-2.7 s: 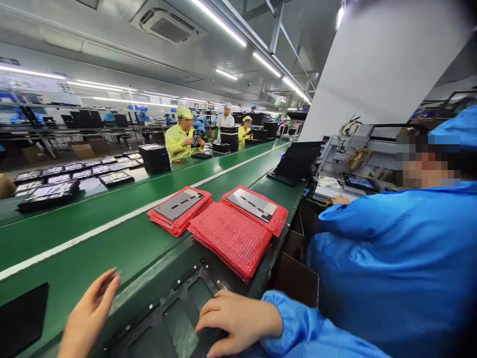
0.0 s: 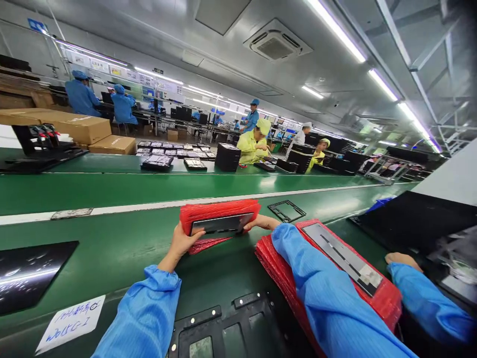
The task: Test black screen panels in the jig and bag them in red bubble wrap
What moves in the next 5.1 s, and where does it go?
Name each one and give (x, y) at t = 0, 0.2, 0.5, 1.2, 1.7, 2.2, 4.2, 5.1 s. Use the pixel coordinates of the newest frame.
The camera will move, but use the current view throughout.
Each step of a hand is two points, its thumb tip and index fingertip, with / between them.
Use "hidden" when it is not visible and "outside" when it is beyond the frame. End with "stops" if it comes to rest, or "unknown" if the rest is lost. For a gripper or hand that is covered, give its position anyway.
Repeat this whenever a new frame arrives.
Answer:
stack of panels in red bubble wrap: (220, 221) (212, 224) (205, 220) (330, 283) (333, 277) (330, 278) (335, 296) (335, 296)
black screen panel: (221, 226) (214, 228) (203, 222) (334, 271) (338, 269) (334, 269) (256, 354) (238, 307)
left hand: (204, 231)/(194, 219) (200, 236)/(195, 230) (182, 228)/(186, 221) (295, 239)/(279, 238) (290, 226)/(279, 226) (282, 234)/(275, 228) (188, 315)/(192, 278) (201, 271)/(201, 296)
right hand: (240, 226)/(239, 225) (232, 225)/(233, 225) (225, 229)/(229, 215) (359, 307)/(336, 293) (352, 301)/(342, 324) (358, 306)/(346, 321) (272, 305)/(265, 326) (264, 292)/(255, 275)

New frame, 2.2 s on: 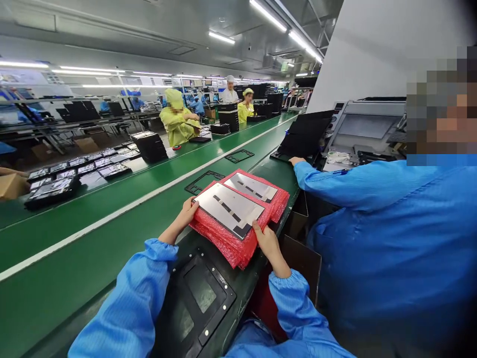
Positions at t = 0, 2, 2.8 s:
stack of panels in red bubble wrap: (227, 216) (220, 229) (220, 229)
black screen panel: (228, 208) (108, 316) (144, 280)
left hand: (197, 201)/(197, 197) (61, 333)/(81, 296) (99, 282)/(116, 298)
right hand: (253, 221)/(254, 233) (178, 263)/(173, 281) (178, 257)/(177, 247)

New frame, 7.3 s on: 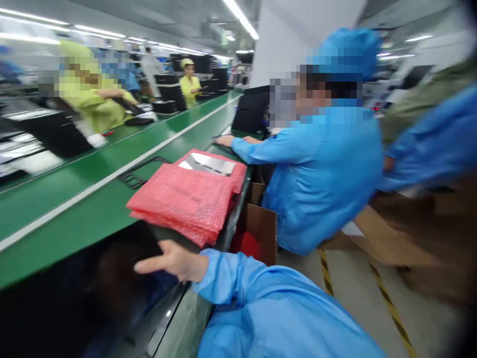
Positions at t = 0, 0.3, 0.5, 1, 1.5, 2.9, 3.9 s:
black screen panel: (86, 298) (141, 203) (149, 204) (146, 216) (147, 240) (121, 340) (126, 336)
black plastic frame: hidden (110, 349) (118, 341) (119, 333) (122, 343) hidden hidden
right hand: (134, 268)/(131, 256) (176, 210)/(167, 214) (181, 207)/(179, 204) (173, 217)/(178, 201) (169, 236)/(173, 214) (147, 298)/(152, 263) (149, 297)/(153, 262)

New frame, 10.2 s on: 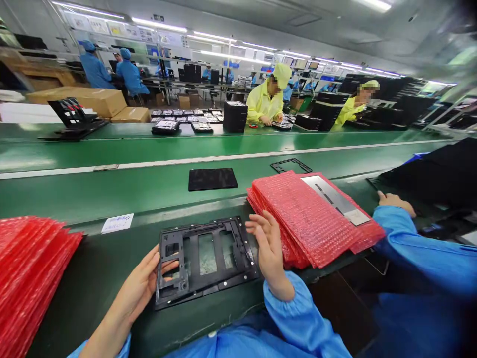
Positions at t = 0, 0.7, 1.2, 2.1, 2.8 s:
black plastic frame: (203, 257) (217, 256) (213, 257) (232, 260) hidden
red bubble wrap bag: (307, 213) (307, 213) (307, 213) (298, 207) (252, 218)
left hand: (164, 257)/(164, 241) (186, 262)/(183, 263) (179, 258)/(178, 261) (260, 209)/(261, 208) (252, 211)/(250, 205)
right hand: (260, 226)/(263, 211) (266, 259)/(265, 251) unknown

